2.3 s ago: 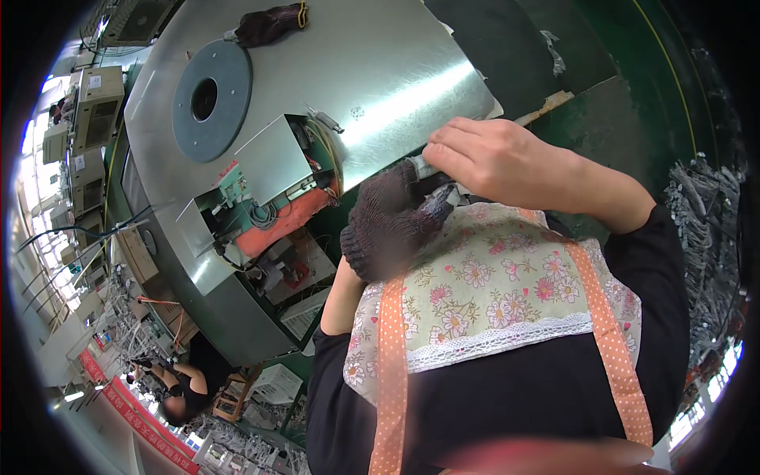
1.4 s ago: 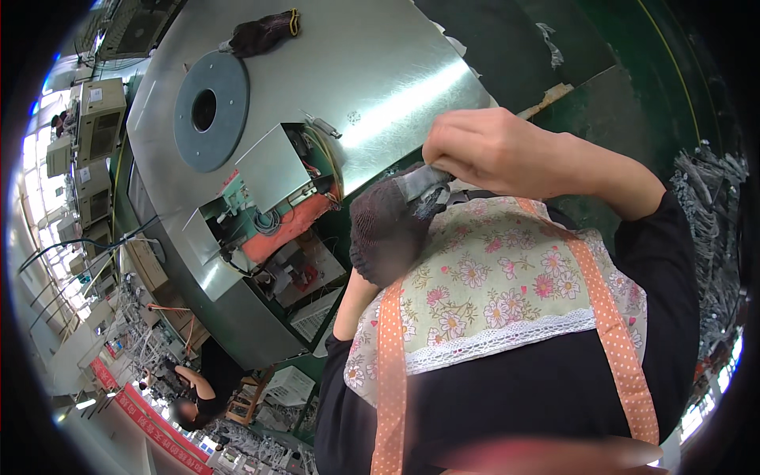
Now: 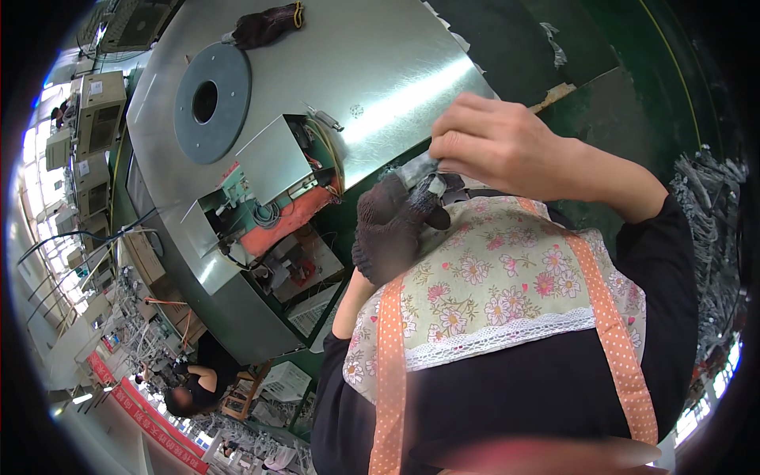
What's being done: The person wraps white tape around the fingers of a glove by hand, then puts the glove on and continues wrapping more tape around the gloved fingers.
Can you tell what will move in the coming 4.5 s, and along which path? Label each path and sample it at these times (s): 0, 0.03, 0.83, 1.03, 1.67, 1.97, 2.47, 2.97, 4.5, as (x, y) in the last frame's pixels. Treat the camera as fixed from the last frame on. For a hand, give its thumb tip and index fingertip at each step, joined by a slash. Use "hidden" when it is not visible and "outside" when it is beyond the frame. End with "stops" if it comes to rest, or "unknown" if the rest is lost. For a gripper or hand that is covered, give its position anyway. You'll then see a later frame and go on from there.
grey-white tape strip: (416, 169) (416, 169) (414, 170) (418, 176) (426, 176) (424, 168) (408, 149) (417, 148) (390, 129)
left hand: (431, 194)/(438, 181) (431, 193)/(438, 182) (441, 212)/(434, 192) (444, 209)/(439, 189) (450, 205)/(443, 168) (446, 194)/(439, 164) (427, 189)/(412, 138) (420, 168)/(421, 126) (379, 149)/(364, 114)
right hand: (455, 159)/(441, 141) (455, 161)/(442, 145) (445, 170)/(439, 159) (447, 174)/(439, 160) (453, 172)/(452, 163) (454, 165)/(451, 159) (435, 141)/(437, 143) (435, 157)/(435, 158) (395, 147)/(391, 155)

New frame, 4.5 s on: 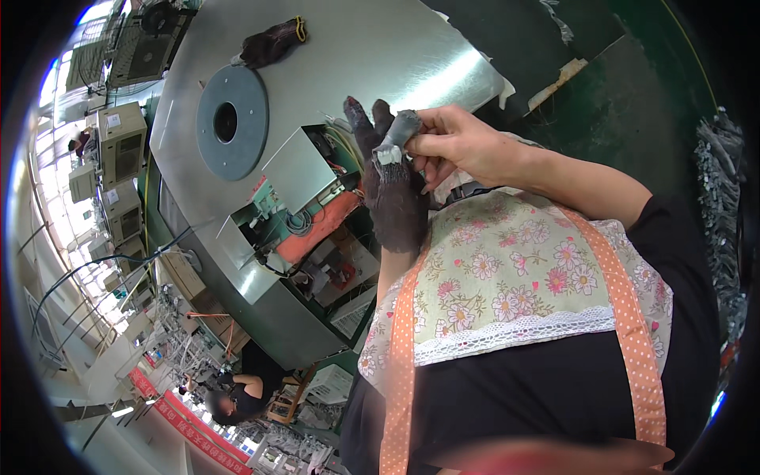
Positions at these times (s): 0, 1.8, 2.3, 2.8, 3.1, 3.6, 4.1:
grey-white tape strip: (401, 128) (361, 121) (448, 165) (434, 109) (431, 142) (403, 128) (345, 94)
left hand: (393, 149)/(375, 117) (348, 135)/(324, 101) (456, 197)/(448, 124) (414, 151)/(398, 115) (401, 145)/(404, 119) (351, 96)/(374, 84) (316, 84)/(319, 65)
right hand: (407, 145)/(405, 153) (447, 120)/(449, 123) (413, 120)/(421, 140) (407, 65)/(442, 80) (413, 158)/(436, 140) (448, 183)/(457, 180) (496, 184)/(475, 175)

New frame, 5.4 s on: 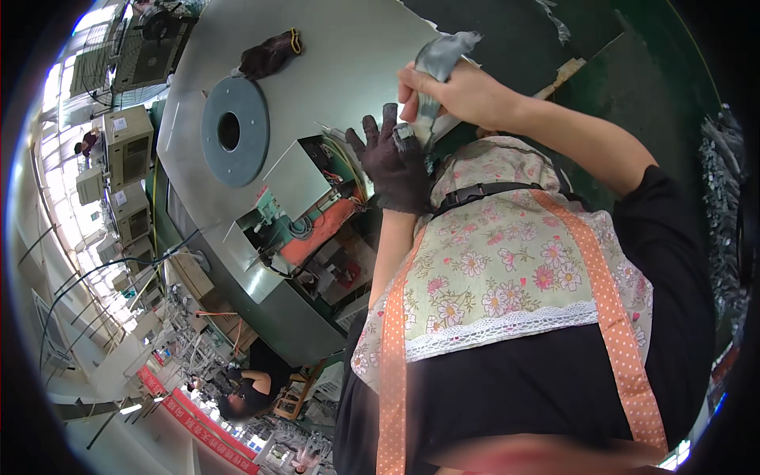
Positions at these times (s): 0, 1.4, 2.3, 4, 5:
grey-white tape strip: (432, 78) (360, 107) (426, 104) (414, 150) (448, 133)
left hand: (412, 132)/(400, 113) (334, 99)/(322, 67) (396, 87)/(411, 59) (394, 89)/(417, 82) (351, 49)/(373, 42)
right hand: (402, 77)/(408, 100) (499, 163)/(450, 157) (442, 88)/(416, 123) (417, 196)/(425, 187) (468, 185)/(467, 178)

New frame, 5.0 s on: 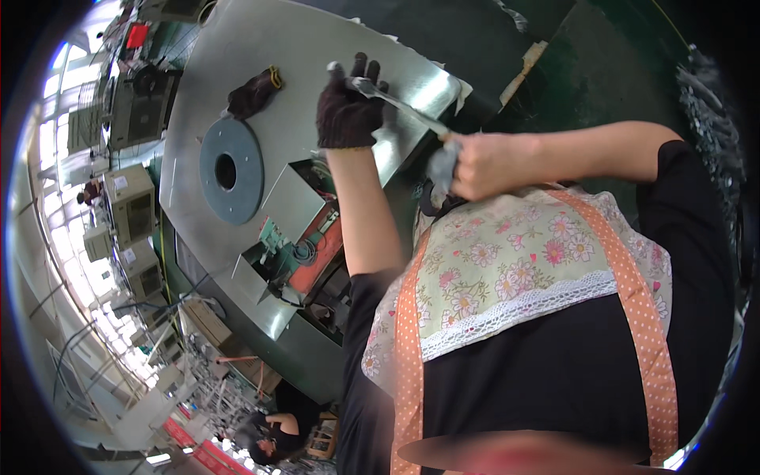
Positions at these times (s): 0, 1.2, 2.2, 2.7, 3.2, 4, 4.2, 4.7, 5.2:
grey-white tape strip: (435, 128) outside (433, 25) (482, 13) (535, 7) (490, 78) (484, 89) (519, 126) (532, 184)
left hand: (330, 66)/(349, 58) outside (412, 63)/(419, 62) (405, 144)/(402, 132) (454, 67)/(439, 33) (492, 127)/(445, 75) (478, 144)/(441, 96) (443, 133)/(427, 118) (527, 145)/(536, 145)
right hand: (464, 174)/(461, 167) (418, 87)/(423, 90) outside outside outside (501, 34)/(473, 35) (494, 49)/(471, 52) (515, 117)/(500, 115) (551, 204)/(551, 201)

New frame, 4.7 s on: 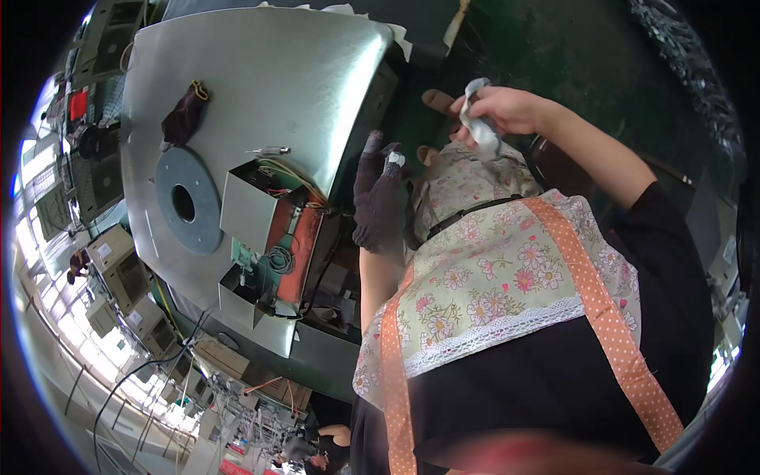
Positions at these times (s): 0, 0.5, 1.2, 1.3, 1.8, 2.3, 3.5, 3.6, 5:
grey-white tape strip: (476, 119) (499, 170) (511, 163) (513, 157) (513, 152) (470, 154) (425, 147) (425, 147) (404, 131)
left hand: (398, 155)/(378, 134) (488, 132)/(497, 124) (421, 172)/(448, 146) (443, 163)/(454, 148) (452, 152)/(455, 151) (423, 119)/(459, 113) (346, 132)/(358, 111) (346, 133)/(357, 112) (420, 154)/(423, 149)
right hand: (470, 113)/(453, 108) (522, 189)/(521, 182) (541, 160)/(536, 164) (538, 162)/(530, 164) (509, 144)/(498, 137) (481, 159)/(464, 155) (489, 157)/(482, 154) (489, 157)/(482, 154) (398, 113)/(397, 110)

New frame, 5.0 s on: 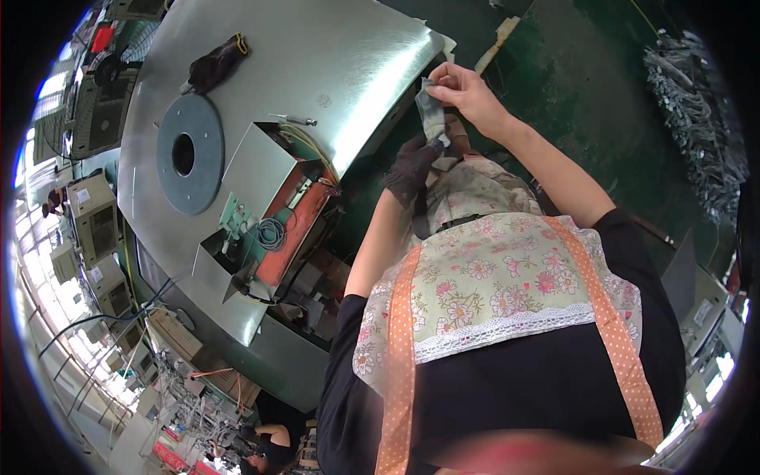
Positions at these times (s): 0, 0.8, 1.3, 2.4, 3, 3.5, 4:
grey-white tape strip: (431, 114) (408, 101) (404, 169) (387, 170) (349, 184) (404, 209) (435, 218)
left hand: (443, 144)/(446, 139) (410, 134)/(415, 132) (384, 173)/(392, 171) (393, 201)/(386, 170) (316, 188)/(339, 172) (400, 238)/(402, 230) (425, 254)/(417, 241)
right hand: (430, 91)/(430, 88) (401, 59)/(405, 60) (388, 147)/(392, 153) (380, 82)/(388, 97) (380, 176)/(364, 159) (425, 208)/(430, 181) (470, 213)/(477, 187)

